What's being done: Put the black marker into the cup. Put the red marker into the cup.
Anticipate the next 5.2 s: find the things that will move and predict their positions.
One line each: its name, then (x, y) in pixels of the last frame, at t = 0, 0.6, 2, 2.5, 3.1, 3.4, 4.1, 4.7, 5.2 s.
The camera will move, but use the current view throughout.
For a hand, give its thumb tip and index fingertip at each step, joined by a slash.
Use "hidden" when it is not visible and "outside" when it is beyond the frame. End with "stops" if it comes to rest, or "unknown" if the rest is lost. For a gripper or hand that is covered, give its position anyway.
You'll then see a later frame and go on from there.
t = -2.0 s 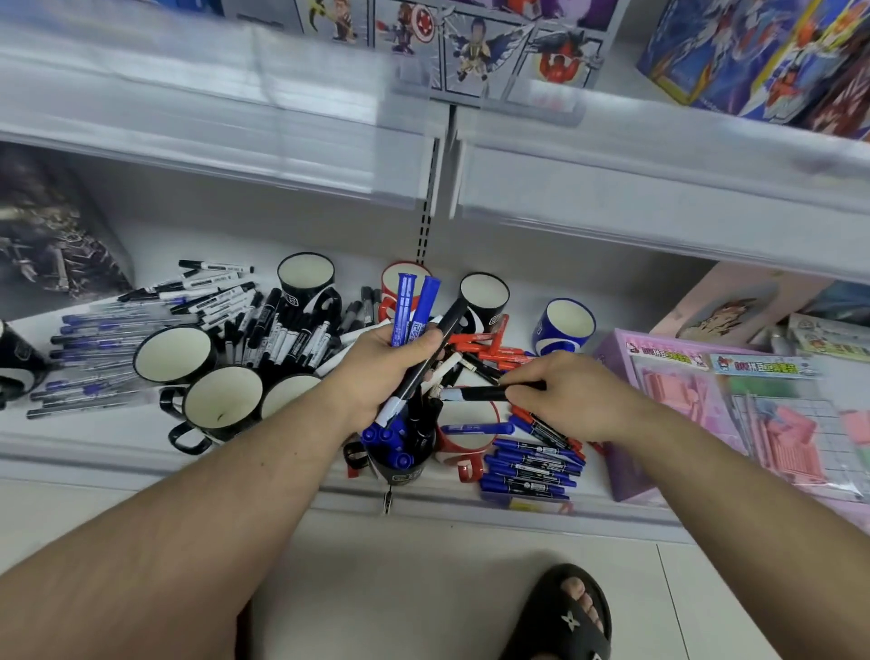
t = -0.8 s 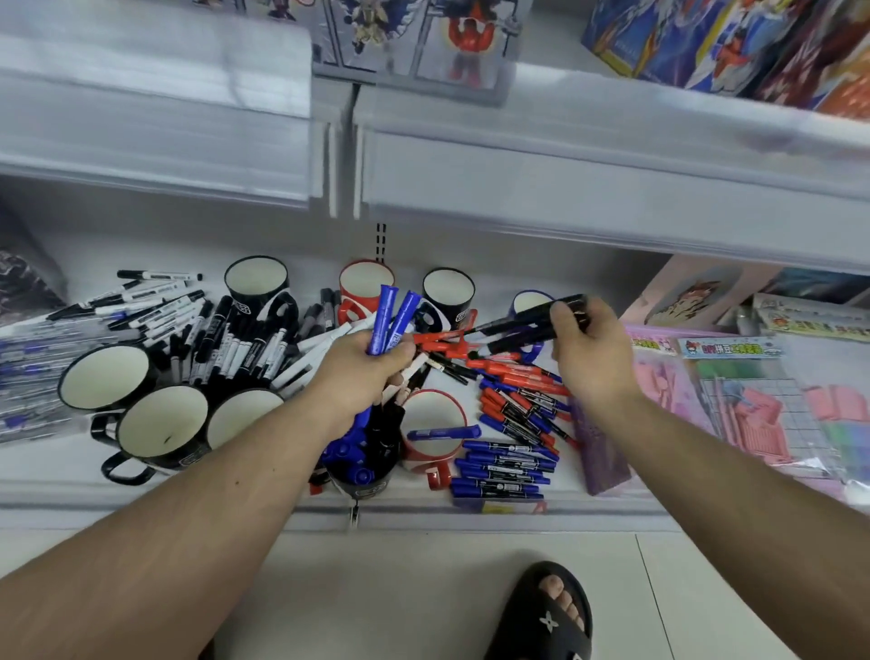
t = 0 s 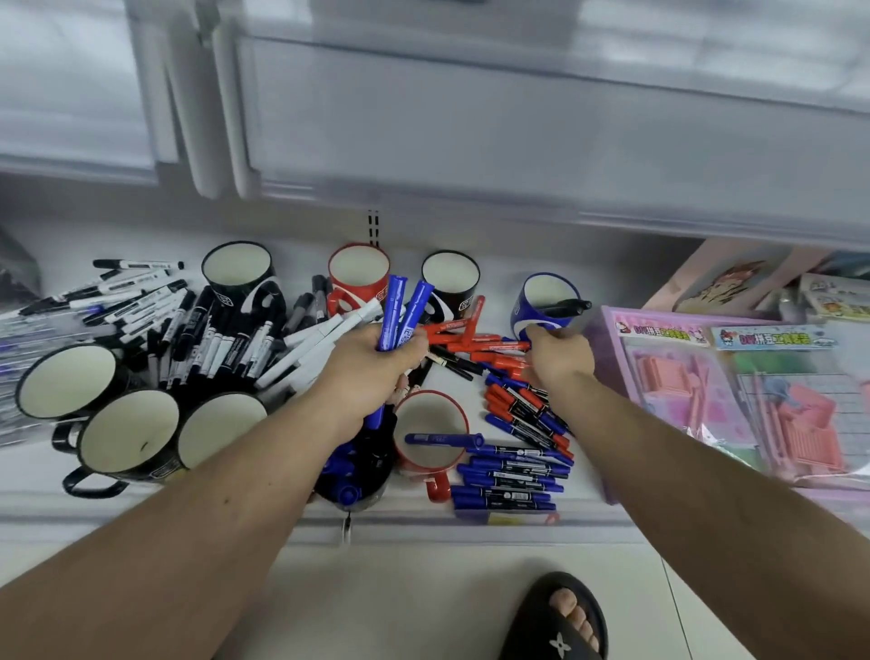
bunch of thick blue markers: (396, 329) (402, 327) (437, 346) (480, 400) (436, 447) stops
bunch of thick red markers: hidden hidden (542, 367) (549, 380) (539, 353) (495, 345) (421, 340) (385, 329) (361, 316)
thick blue marker: hidden hidden (561, 374) (582, 382) (565, 364) (525, 372) (506, 353) (457, 411) hidden
thin blue marker: (443, 440) (443, 440) (443, 440) hidden hidden hidden hidden (439, 415) (478, 290)
left hand: (423, 331)/(422, 337) (427, 330)/(430, 337) (454, 350)/(464, 352) (486, 417)/(480, 406) (460, 374)/(495, 330) (493, 403)/(495, 389) (436, 376)/(444, 370) (402, 360)/(409, 353) (375, 345)/(379, 334)
right hand: (533, 326)/(533, 342) (510, 336)/(519, 343) (521, 380)/(528, 377) (536, 373)/(540, 386) (516, 357)/(516, 352) (465, 375)/(471, 369) (464, 368)/(462, 357) (451, 404)/(438, 400) (509, 299)/(496, 299)

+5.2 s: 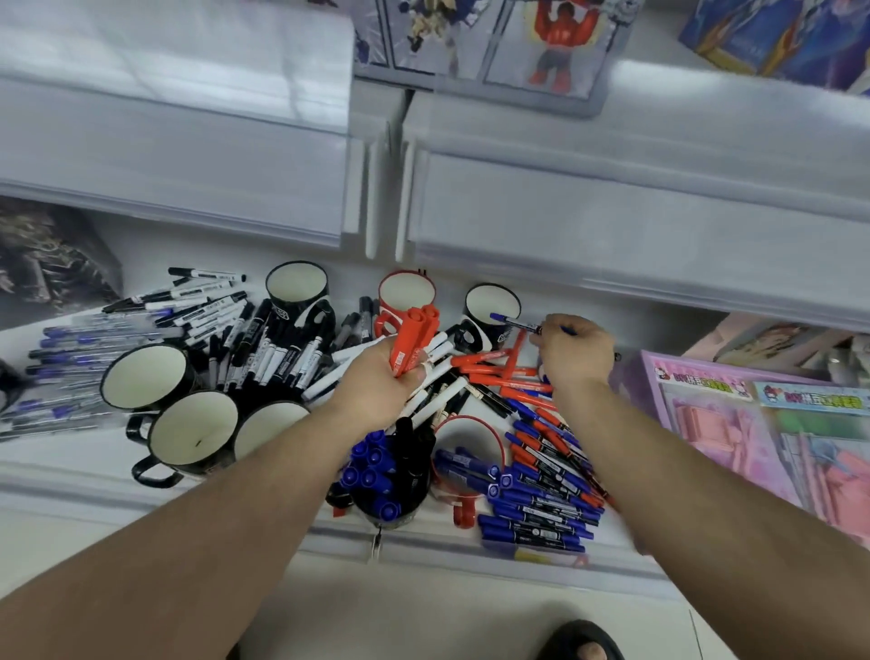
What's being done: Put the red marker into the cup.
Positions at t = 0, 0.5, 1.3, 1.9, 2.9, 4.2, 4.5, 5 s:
bunch of thick red markers: (413, 340) (389, 354) (292, 426) (271, 427) stops
thin blue marker: (519, 324) (480, 317) (473, 314) stops
bunch of thick red markers: (487, 365) (487, 365) (487, 365) (470, 364) (488, 396) (486, 336) (478, 341) (474, 353)
left hand: (421, 368)/(427, 358) (384, 381)/(388, 371) (262, 427)/(263, 384) (361, 383)/(388, 352) (396, 388)/(418, 371) (501, 397)/(489, 358) (491, 375)/(487, 365) (491, 414)/(469, 350)
right hand: (549, 335)/(537, 334) (500, 320)/(497, 326) (281, 432)/(275, 416) (465, 376)/(455, 359) (495, 404)/(476, 393) (451, 378)/(461, 385) (453, 394)/(461, 386) (492, 369)/(497, 281)

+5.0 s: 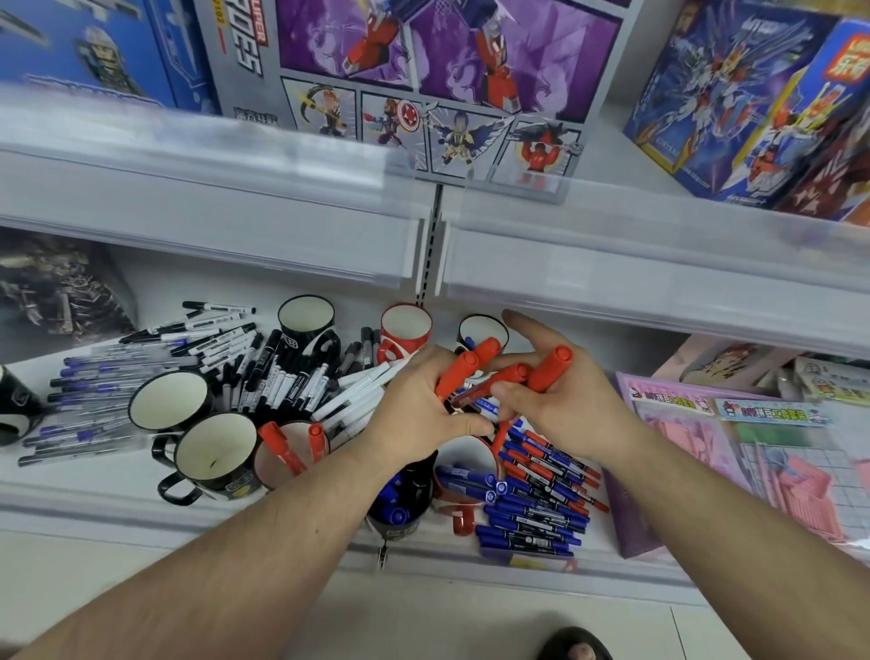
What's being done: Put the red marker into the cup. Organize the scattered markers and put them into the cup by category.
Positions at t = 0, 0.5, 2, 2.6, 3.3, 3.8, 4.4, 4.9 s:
bunch of thick red markers: (476, 373) (449, 370) (500, 441) (481, 458) (461, 476) stops
thick red marker: hidden hidden hidden hidden (526, 459) (482, 424) (491, 429) (517, 403)
thick blue marker: hidden hidden hidden hidden hidden hidden (479, 405) (489, 382)
left hand: (493, 424)/(472, 369) (471, 389)/(471, 392) (481, 454)/(478, 396) (455, 507)/(471, 429) (474, 424)/(478, 380) (438, 394)/(451, 366) (428, 403)/(441, 385) (435, 396)/(449, 380)
right hand: (494, 383)/(496, 311) (489, 376)/(481, 353) (512, 420)/(515, 424) (453, 471)/(468, 436) (567, 455)/(556, 433) (484, 452)/(498, 394) (490, 431)/(494, 417) (527, 404)/(505, 392)

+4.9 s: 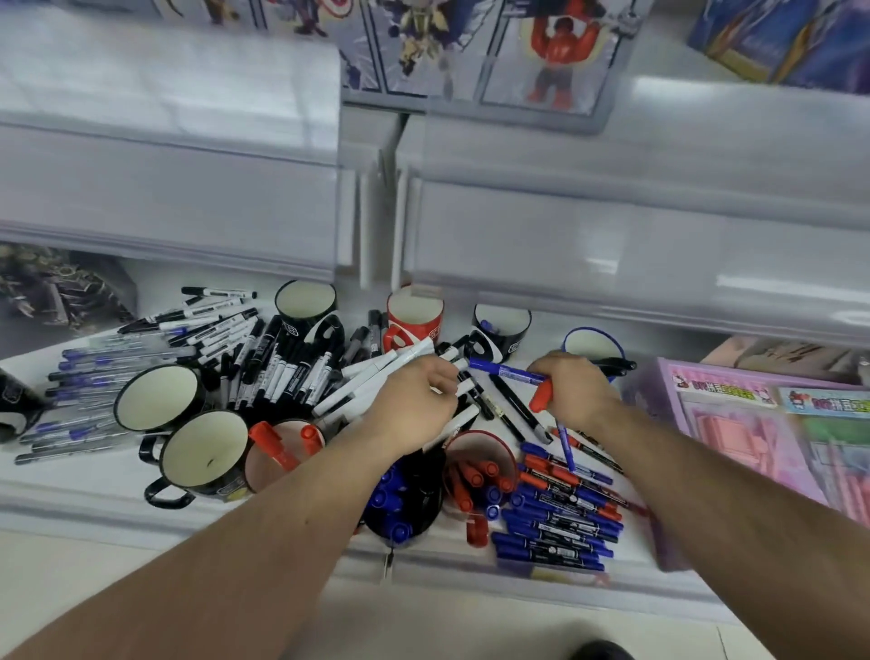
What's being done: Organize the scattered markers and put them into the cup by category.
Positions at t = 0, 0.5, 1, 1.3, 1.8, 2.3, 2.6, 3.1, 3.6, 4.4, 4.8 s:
thick red marker: (542, 396) (590, 407) (663, 461) (635, 476) (641, 444) (634, 448) (597, 446) (482, 406) (431, 390) (478, 395) (491, 385)
thick blue marker: (510, 372) (523, 332) (552, 389) (548, 388) (587, 423) (603, 433) (582, 415) (463, 407) (414, 393) (456, 397) (468, 387)
thin blue marker: (563, 438) (525, 395) (473, 383) (494, 381) (548, 422) (560, 432) (542, 435) (453, 373) (397, 353) (445, 402) (456, 393)
black marker: (514, 401) (514, 401) (514, 401) (514, 401) (514, 401) (514, 401) (514, 401) (514, 401) (521, 399) (615, 391) (618, 355)
left hand: (444, 393)/(460, 374) (536, 397)/(543, 404) (494, 383)/(500, 399) (550, 393)/(555, 387) (572, 444)/(594, 432) (592, 461)/(614, 440) (595, 462)/(605, 450) (482, 380)/(492, 384) (427, 352)/(434, 364) (477, 409)/(477, 409) (485, 401)/(488, 396)
right hand: (555, 398)/(528, 384) (535, 367)/(517, 338) (596, 433)/(572, 408) (571, 448)/(557, 447) (581, 467)/(603, 464) (571, 463)/(601, 458) (538, 475)/(555, 436) (563, 448)/(566, 422) (552, 430)/(541, 407) (577, 371)/(575, 389) (616, 340)/(609, 361)

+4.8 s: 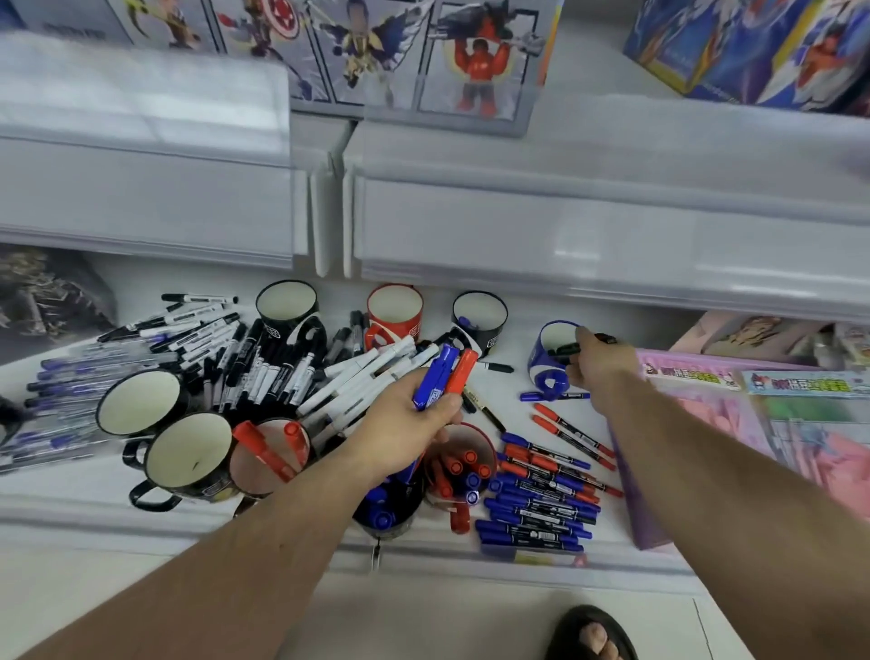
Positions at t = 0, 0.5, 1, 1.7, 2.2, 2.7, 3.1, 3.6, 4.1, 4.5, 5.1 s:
thick red marker: (459, 376) (466, 373) (427, 360) (372, 341) (336, 353) (328, 347) (310, 381) (266, 418) (278, 410) (321, 381) (474, 393)
thick blue marker: (439, 378) (443, 384) (426, 379) (354, 346) (320, 357) (301, 375) (308, 396) (268, 431) (286, 420) (337, 387) (488, 397)
thin blue marker: (427, 384) (444, 393) (448, 377) (459, 353) (476, 333) (489, 325) stops
black marker: (582, 346) (570, 348) (560, 350) stops
left hand: (455, 391)/(458, 386) (449, 393)/(446, 379) (429, 382)/(422, 363) (392, 355)/(394, 357) (350, 364)/(349, 376) (319, 376)/(326, 365) (192, 401)/(208, 370) (238, 430)/(232, 402) (248, 435)/(264, 395) (329, 424)/(329, 412) (387, 417)/(400, 381)
right hand: (579, 332)/(575, 351) (513, 329)/(503, 334) (448, 378)/(446, 376) (509, 353)/(502, 344) (483, 330)/(489, 335) (273, 350)/(294, 339) (327, 371)/(320, 364) (285, 419)/(261, 398) (305, 418)/(282, 360) (340, 384)/(329, 350) (497, 379)/(488, 373)

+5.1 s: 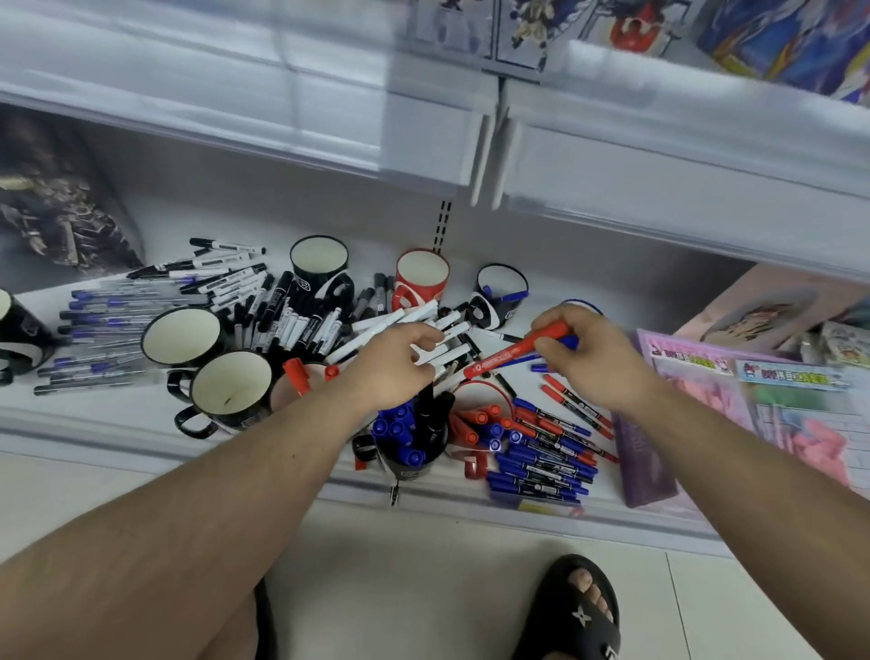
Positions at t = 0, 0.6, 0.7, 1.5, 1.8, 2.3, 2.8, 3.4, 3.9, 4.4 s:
thick red marker: (515, 350) (466, 427) (470, 426) (506, 418) (506, 418) (506, 418) (506, 418) hidden hidden hidden
thick blue marker: (530, 354) (515, 379) (512, 382) (496, 409) (496, 409) (496, 409) (496, 409) hidden hidden hidden
bunch of thin blue and red markers: (552, 449) (552, 449) (552, 449) (552, 449) (552, 449) (542, 440) (539, 402) (564, 352) (471, 335) (403, 332)
left hand: (431, 365)/(443, 335) (459, 376)/(483, 355) (461, 376)/(484, 353) (475, 370)/(488, 354) (470, 369)/(485, 354) (469, 370)/(481, 356) (466, 367)/(480, 353) (524, 324)/(533, 336) (470, 284)/(513, 317) (433, 310)/(453, 322)
right hand: (539, 338)/(532, 332) (464, 404)/(467, 388) (460, 402)/(464, 372) (535, 497)/(546, 409) (543, 491)/(540, 406) (535, 474)/(540, 434) (522, 421)/(554, 395) (536, 367)/(537, 348) (465, 285)/(474, 313) (440, 276)/(426, 323)

